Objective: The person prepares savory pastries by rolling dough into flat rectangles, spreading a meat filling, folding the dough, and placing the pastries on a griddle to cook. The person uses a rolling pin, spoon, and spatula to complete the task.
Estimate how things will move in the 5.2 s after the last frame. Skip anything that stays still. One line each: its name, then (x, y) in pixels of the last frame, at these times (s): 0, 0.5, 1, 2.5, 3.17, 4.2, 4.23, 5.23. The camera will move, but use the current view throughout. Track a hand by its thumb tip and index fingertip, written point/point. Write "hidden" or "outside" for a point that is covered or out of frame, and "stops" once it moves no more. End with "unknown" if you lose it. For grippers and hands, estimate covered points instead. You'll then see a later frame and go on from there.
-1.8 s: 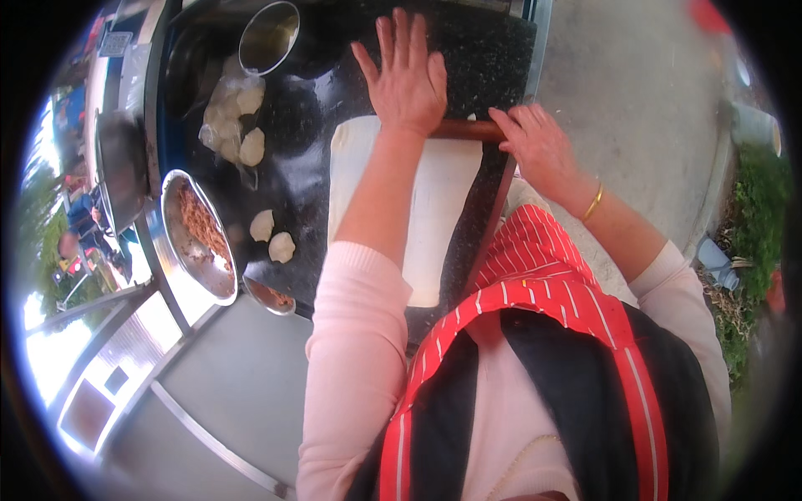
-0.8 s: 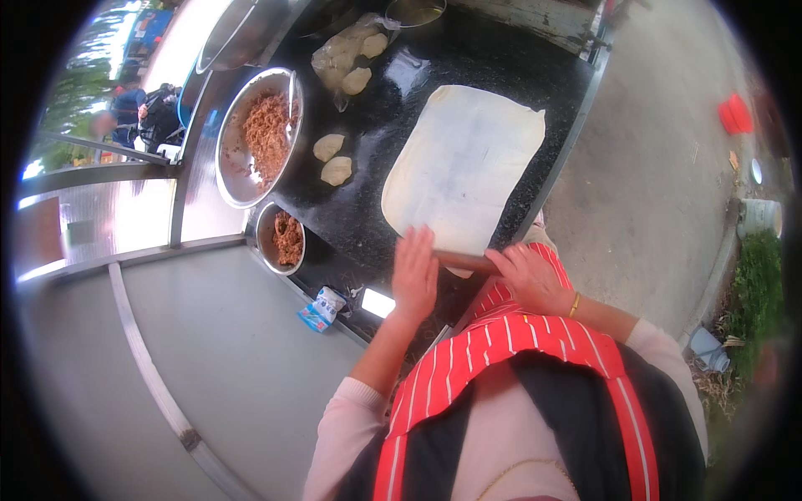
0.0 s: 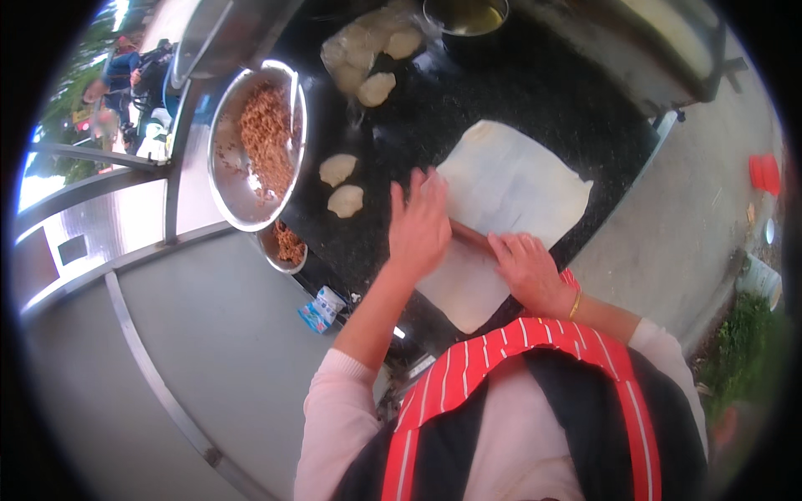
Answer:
wooden rolling pin: (466, 234) (426, 286) (400, 204) (380, 180) stops
metal spoon: (294, 110) (294, 110) (294, 110) (302, 132) (313, 125) (482, 201) (489, 198) (513, 175)
left hand: (447, 207)/(443, 167) (398, 292)/(393, 270) (393, 323)/(369, 312) (404, 346)/(398, 336) (413, 351)/(408, 341) (420, 323)/(417, 314) (424, 318)/(421, 308) (461, 285)/(454, 271)
right hand: (500, 265)/(494, 230) (471, 304)/(454, 282) (434, 175)/(409, 168) (306, 109)/(303, 115) (314, 104)/(315, 110) (533, 205)/(521, 198) (535, 206)/(526, 198) (562, 184)/(540, 170)

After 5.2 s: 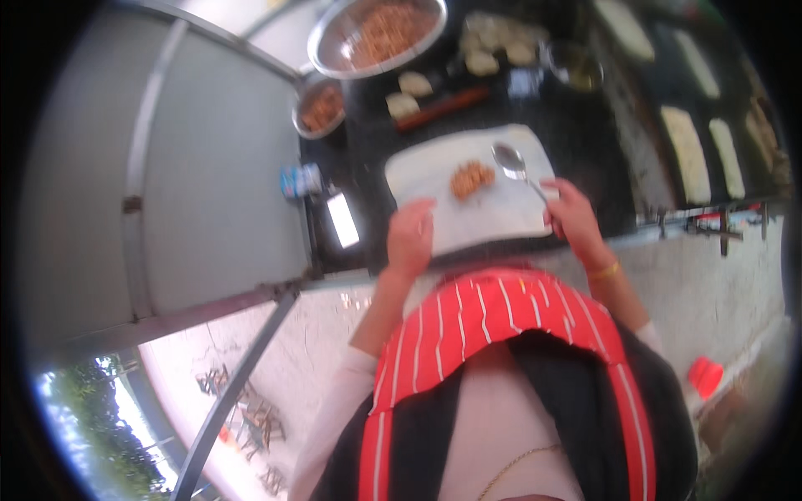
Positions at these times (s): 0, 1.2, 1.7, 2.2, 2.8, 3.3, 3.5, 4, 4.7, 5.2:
metal spoon: (523, 174) (514, 196) (522, 191) (412, 42) (395, 56) (382, 57) (383, 62) (401, 35) (523, 189) (442, 40)
left hand: (430, 219)/(433, 206) (462, 229)/(461, 194) (450, 219)/(448, 191) (425, 228)/(426, 216) (413, 230)/(414, 224) (416, 241)/(416, 233) (416, 245)/(417, 236) (416, 246)/(409, 224) (466, 205)/(468, 178) (439, 224)/(431, 188)
right hand: (550, 202)/(541, 186) (535, 216)/(526, 207) (546, 213)/(539, 202) (446, 46)/(438, 45) (415, 46)/(409, 49) (402, 49)/(397, 50) (403, 54)/(399, 55) (433, 48)/(428, 44) (538, 208)/(534, 201) (476, 59)/(470, 56)

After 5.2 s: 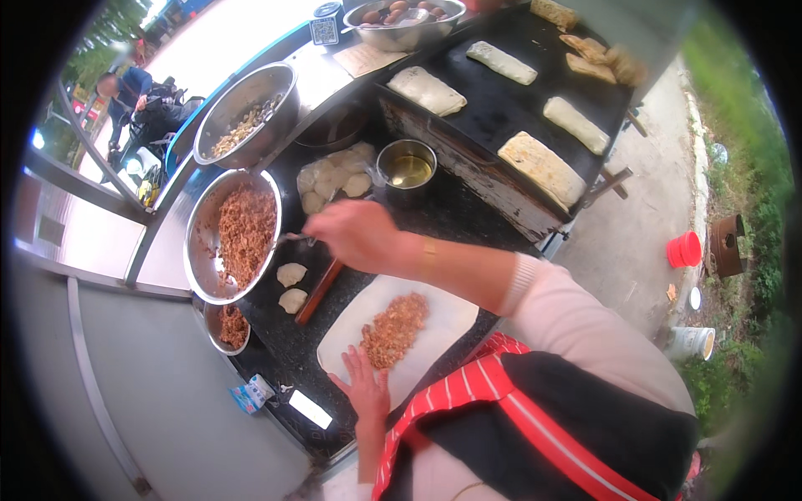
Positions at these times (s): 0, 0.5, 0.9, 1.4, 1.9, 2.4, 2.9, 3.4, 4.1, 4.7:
left hand: (387, 370)/(361, 348) (443, 355)/(418, 322) (399, 293)/(401, 289) (406, 260)/(409, 245) (369, 257)/(371, 249) (416, 265)/(416, 255) (355, 292)/(366, 294) (386, 406)/(379, 413) (411, 387)/(401, 384) (449, 355)/(419, 344)
right hand: (324, 237)/(318, 236) (306, 220)/(297, 218) (469, 304)/(477, 288) (469, 299)/(480, 293) (467, 303)/(478, 295) (465, 300)/(468, 297) (435, 373)/(425, 367) (329, 323)/(324, 317) (339, 308)/(337, 312) (381, 266)/(373, 274)

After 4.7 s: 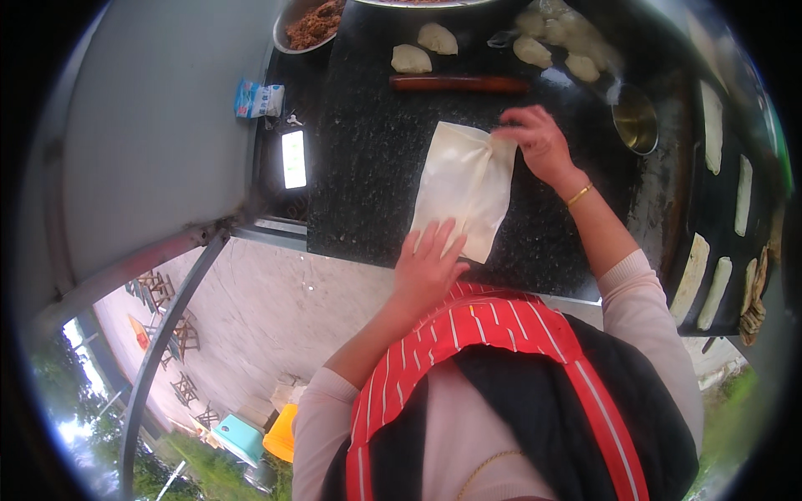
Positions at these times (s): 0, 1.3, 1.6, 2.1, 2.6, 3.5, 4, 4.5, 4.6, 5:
wooden rolling pin: (459, 84) (488, 156) (493, 141) (502, 95) (487, 123) (507, 90) (505, 90) (525, 115) (521, 113) (459, 135)
left hand: (466, 263)/(459, 227) (459, 125)/(458, 91) (469, 107)/(475, 73) (476, 72)/(485, 57) (458, 95)/(460, 65) (483, 71)/(493, 39) (470, 96)/(486, 74) (529, 63)/(532, 39) (517, 78)/(523, 57) (424, 122)/(411, 87)
right hand: (514, 134)/(500, 130) (519, 142)/(537, 116) (523, 121)/(541, 91) (525, 88)/(536, 71) (523, 112)/(550, 90) (536, 85)/(558, 55) (520, 119)/(531, 92) (556, 111)/(573, 100) (542, 131)/(556, 114) (485, 122)/(497, 88)

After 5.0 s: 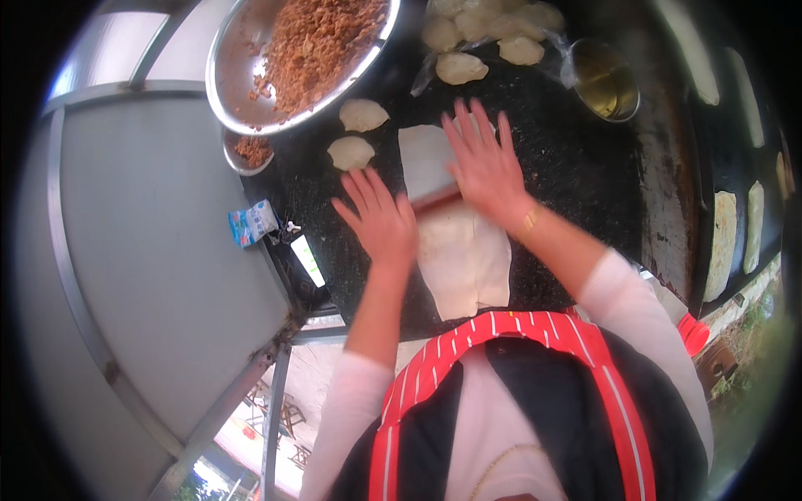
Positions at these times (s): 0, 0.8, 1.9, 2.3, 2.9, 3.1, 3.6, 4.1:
wooden rolling pin: (435, 199) (465, 153) (464, 90) stops
rectangular dough sheet: (456, 225) (456, 225) (456, 225) (467, 242) (466, 228) (466, 235) (468, 230) (465, 243)
left hand: (399, 196)/(369, 169) (445, 132)/(433, 99) (434, 325)/(436, 320) (455, 243)/(441, 203) (468, 306)/(477, 283) (452, 305)/(456, 292) (477, 303)/(465, 280) (422, 291)/(427, 272)
right hand: (455, 167)/(448, 127) (492, 148)/(491, 115) (520, 304)/(513, 304) (467, 230)/(471, 188) (489, 309)/(481, 282) (508, 292)/(506, 284) (496, 273)/(494, 267) (499, 269)/(493, 260)

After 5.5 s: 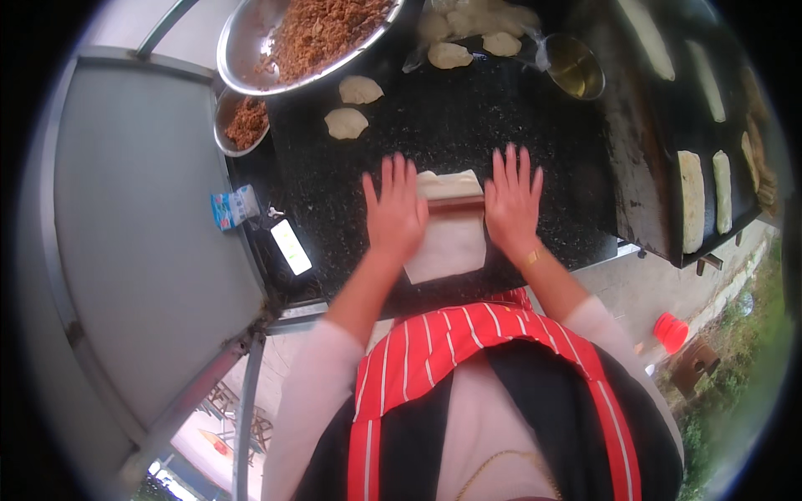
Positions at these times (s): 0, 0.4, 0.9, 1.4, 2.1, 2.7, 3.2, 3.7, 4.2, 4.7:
wooden rolling pin: (455, 204) (445, 173) (438, 141) (443, 197) (443, 171) (437, 142) (448, 185) (441, 132) (440, 116) (442, 147)
left hand: (422, 194)/(409, 161) (416, 150)/(405, 116) (407, 143)/(406, 129) (400, 177)/(389, 148) (404, 155)/(403, 115) (410, 144)/(408, 134) (413, 166)/(404, 135) (413, 116)/(405, 79) (405, 92)/(410, 78) (414, 149)/(406, 120)
right hand: (492, 182)/(498, 151) (479, 136)/(485, 104) (467, 152)/(465, 130) (482, 165)/(489, 132) (480, 131)/(481, 96) (468, 158)/(466, 136) (482, 148)/(490, 114) (476, 99)/(480, 63) (472, 83)/(474, 72) (468, 138)/(473, 107)

